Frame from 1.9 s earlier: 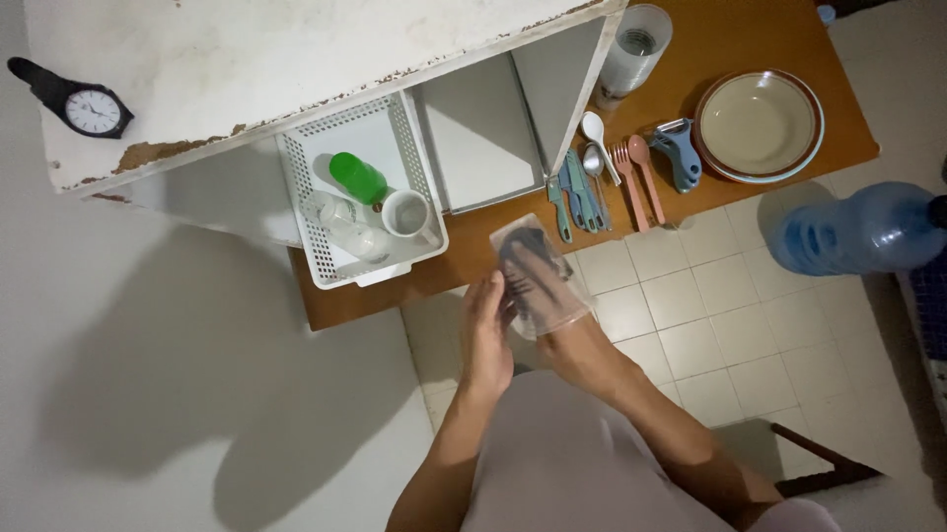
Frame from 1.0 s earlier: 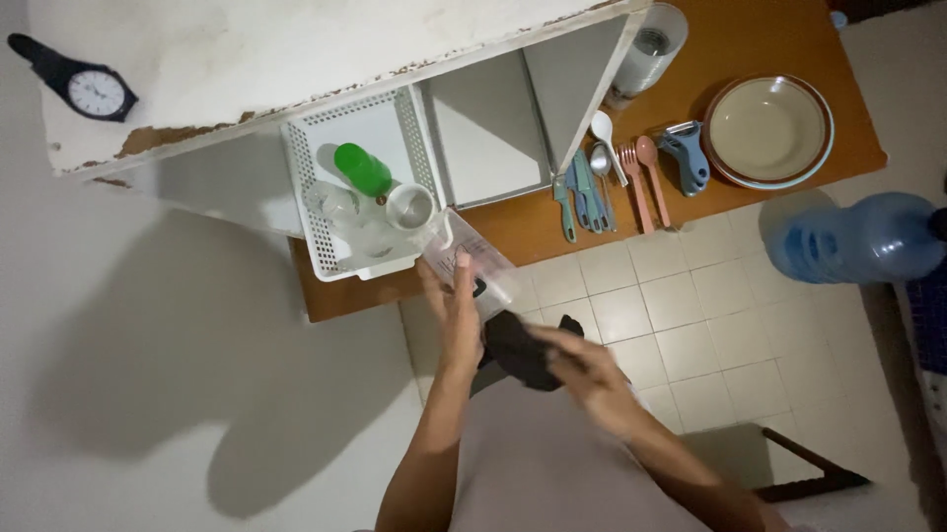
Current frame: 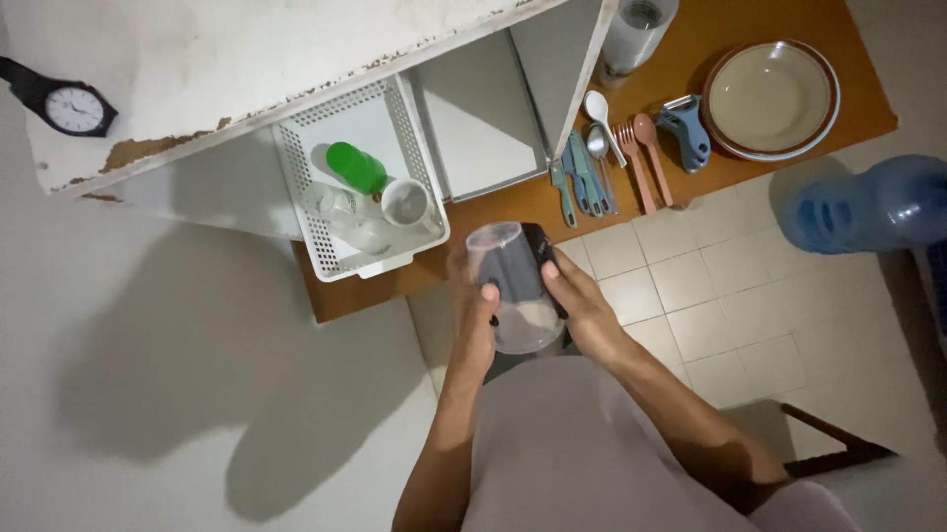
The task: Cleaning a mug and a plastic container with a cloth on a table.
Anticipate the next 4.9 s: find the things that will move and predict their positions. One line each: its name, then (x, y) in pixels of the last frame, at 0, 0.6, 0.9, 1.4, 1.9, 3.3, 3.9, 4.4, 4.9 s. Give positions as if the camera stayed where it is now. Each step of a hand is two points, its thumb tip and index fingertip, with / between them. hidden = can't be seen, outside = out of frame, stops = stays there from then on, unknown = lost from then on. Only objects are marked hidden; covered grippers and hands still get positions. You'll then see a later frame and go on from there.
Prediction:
clear plastic cup: (513, 287) (533, 319) (499, 303) (526, 304) (529, 306) (556, 276) (537, 288) (569, 308) (522, 311)
black cloth: (530, 263) (541, 248) (508, 262) (540, 247) (538, 262) (542, 260) (573, 257) (568, 234) (525, 197)
left hand: (485, 288)/(483, 236) (529, 297)/(537, 274) (474, 280)/(497, 256) (531, 294)/(527, 257) (494, 285)/(540, 283) (518, 278)/(516, 259) (537, 280)/(517, 245) (575, 273)/(554, 251) (510, 281)/(498, 278)
right hand: (548, 267)/(525, 246) (544, 253)/(542, 246) (529, 327)/(513, 281) (551, 301)/(542, 245) (581, 293)/(546, 266) (543, 303)/(536, 270) (586, 300)/(570, 260) (582, 257)/(562, 229) (522, 202)/(523, 179)

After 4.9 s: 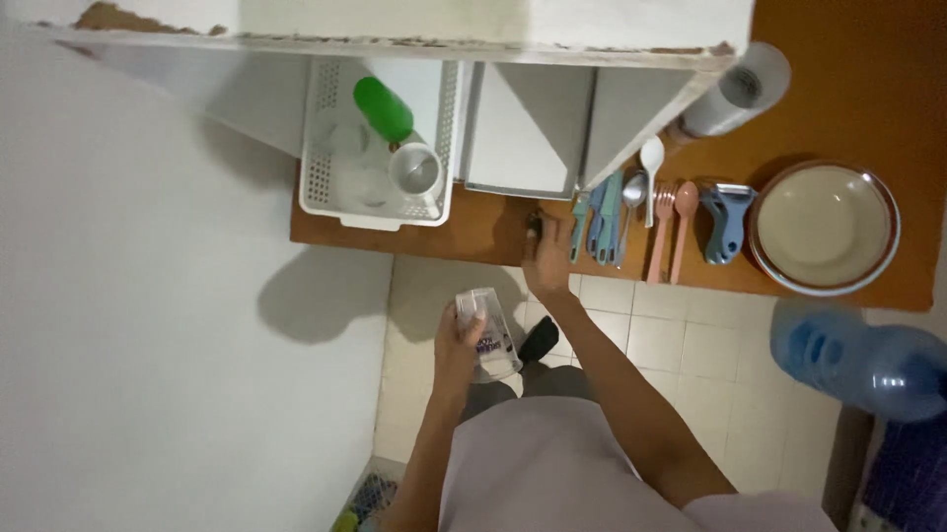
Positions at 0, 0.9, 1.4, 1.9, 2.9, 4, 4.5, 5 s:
clear plastic cup: (487, 334) (376, 247) (345, 175) (351, 198) (368, 193) stops
clear plastic cup: (743, 86) (743, 86) (743, 86) (743, 86) (743, 86) (743, 86) (738, 103) (830, 70)
black cloth: (536, 226) (547, 249) stops
white perforated plastic basket: (380, 140) (380, 140) (392, 171) (369, 183) (367, 156) (422, 171) stops
left hand: (482, 311)/(474, 297) (340, 270)/(292, 208) (350, 227)/(358, 223) (335, 248)/(340, 239) (335, 214)/(338, 210) (725, 152)/(724, 157) (743, 100)/(720, 110) (742, 112)/(714, 128)
right hand: (531, 229)/(542, 206) (336, 268)/(359, 206) (278, 175)/(317, 132) (281, 177)/(298, 131) (320, 255)/(326, 228) (808, 117)/(832, 83) (773, 137)/(777, 107) (877, 72)/(886, 63)

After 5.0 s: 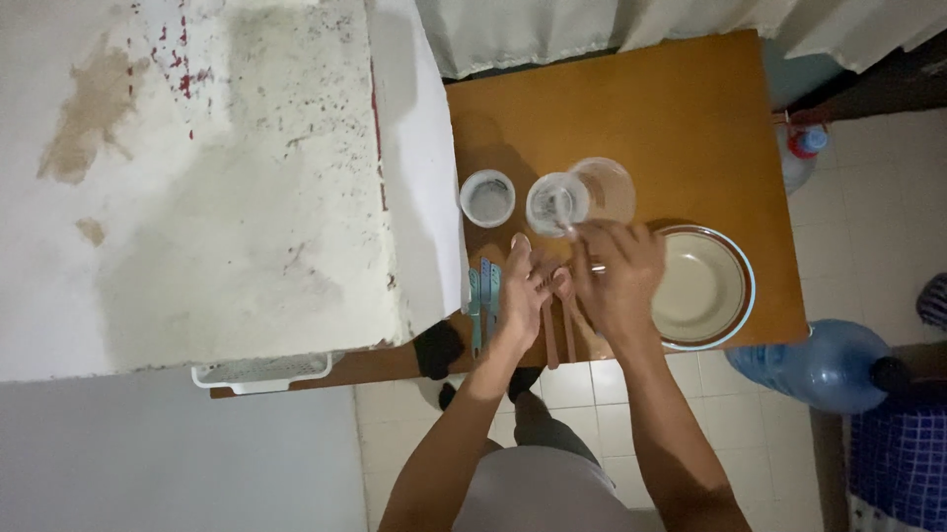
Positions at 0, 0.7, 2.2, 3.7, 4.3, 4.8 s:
clear plastic cup: (592, 197) (353, 412) outside outside outside outside
black cloth: (436, 349) (436, 349) (423, 465) (321, 507) (345, 473) (349, 460)
left hand: (520, 246)/(524, 243) (364, 426)/(348, 393) outside/(374, 476) outside/(257, 513) outside/(268, 498) (258, 485)/(309, 457)
right hand: (576, 240)/(578, 234) (421, 403)/(419, 404) outside/(398, 494) outside outside/(271, 513) outside/(293, 492)

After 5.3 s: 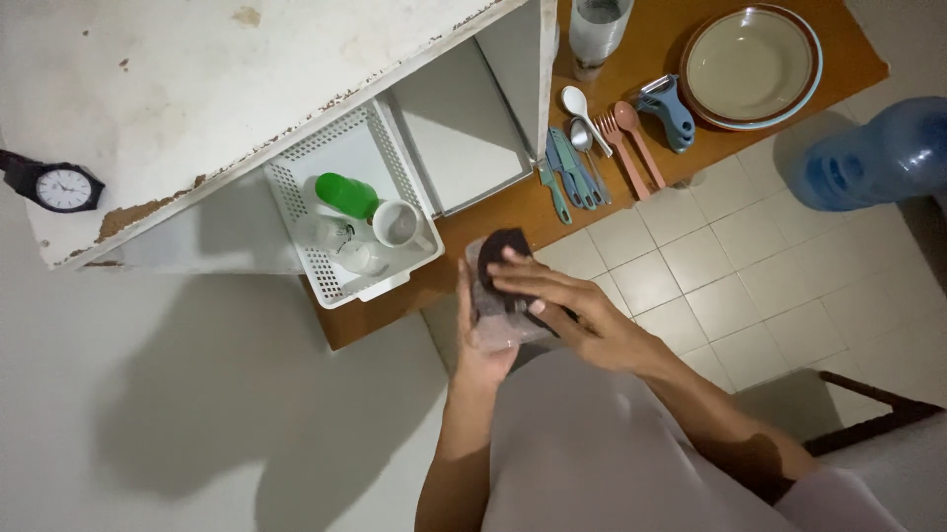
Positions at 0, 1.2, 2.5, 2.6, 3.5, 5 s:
clear plastic cup: (503, 293) (538, 264) (536, 287) (522, 285) (512, 284) (546, 332)
black cloth: (507, 269) (526, 245) (530, 268) (532, 309) (558, 291) (535, 269)
left hand: (458, 274)/(503, 270) (492, 264)/(486, 245) (530, 287)/(505, 252) (497, 281)/(483, 256) (523, 310)/(477, 272) (534, 310)/(553, 308)
right hand: (530, 309)/(499, 287) (531, 307)/(497, 270) (545, 320)/(514, 280) (538, 352)/(521, 306) (566, 337)/(546, 293) (543, 276)/(532, 259)

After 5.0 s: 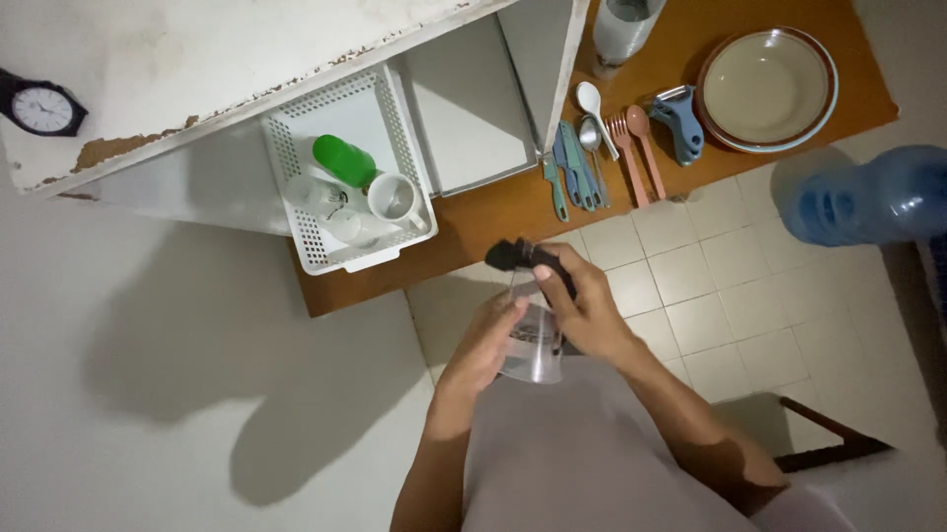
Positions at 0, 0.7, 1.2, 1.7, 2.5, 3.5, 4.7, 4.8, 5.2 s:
clear plastic cup: (533, 325) (492, 312) (408, 271) (321, 210) (341, 241) (348, 216) stops
clear plastic cup: (627, 21) (627, 21) hidden hidden hidden hidden outside outside outside
black cloth: (530, 260) (517, 198) (534, 206) stops
white perforated plastic basket: (349, 171) (349, 171) (349, 171) (353, 194) (347, 209) (348, 167) stops
left hand: (525, 302)/(544, 302) (468, 295)/(474, 288) (391, 285)/(336, 252) (339, 255)/(347, 253) (356, 280)/(357, 282) (451, 251)/(463, 248) (642, 17)/(635, 29) (642, 17)/(642, 24) (657, 30)/(638, 34)
right hand: (540, 269)/(531, 249) (508, 221)/(513, 191) (365, 295)/(363, 232) (243, 233)/(256, 180) (270, 243)/(274, 202) (472, 218)/(476, 209) (673, 13)/outside (674, 11)/outside outside

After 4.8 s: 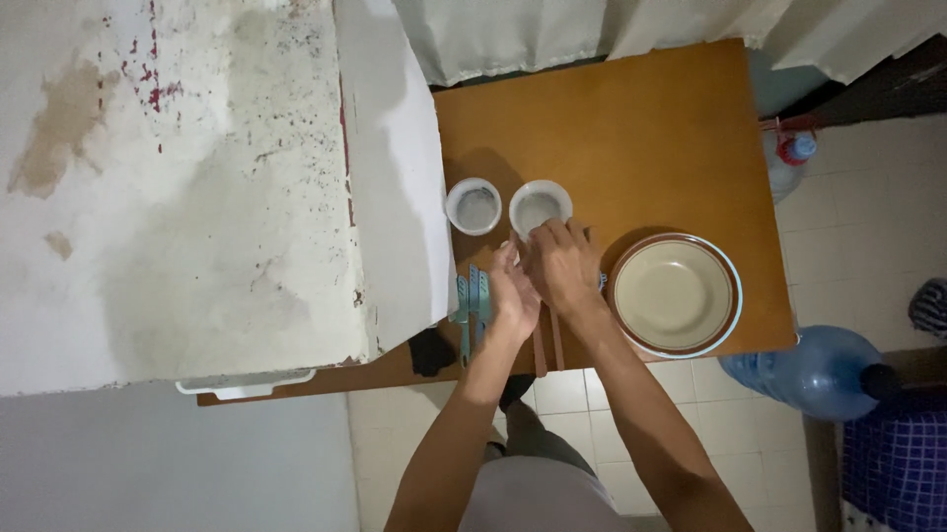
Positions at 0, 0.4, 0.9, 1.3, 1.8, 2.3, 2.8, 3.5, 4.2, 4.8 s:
clear plastic cup: (540, 210) (592, 230) (373, 413) (289, 445) (277, 475) outside outside (225, 527) outside outside
black cloth: (431, 350) (431, 350) (431, 350) (411, 325) (379, 405) (344, 484) (368, 471) (341, 423) (330, 449) (342, 445)
left hand: (506, 244)/(522, 232) (510, 269)/(510, 248) (381, 433)/(363, 395) (304, 461)/(286, 425) (258, 474)/(276, 425) (289, 502)/(328, 460) outside/(334, 485) (160, 529)/(223, 490) outside/(224, 470) outside/(213, 487)
right hand: (534, 249)/(537, 239) (581, 279)/(588, 273) (425, 427)/(422, 423) (365, 371)/(382, 348) (315, 457)/(321, 449) outside outside (258, 524)/(269, 484) outside/(248, 502) outside/(270, 492)

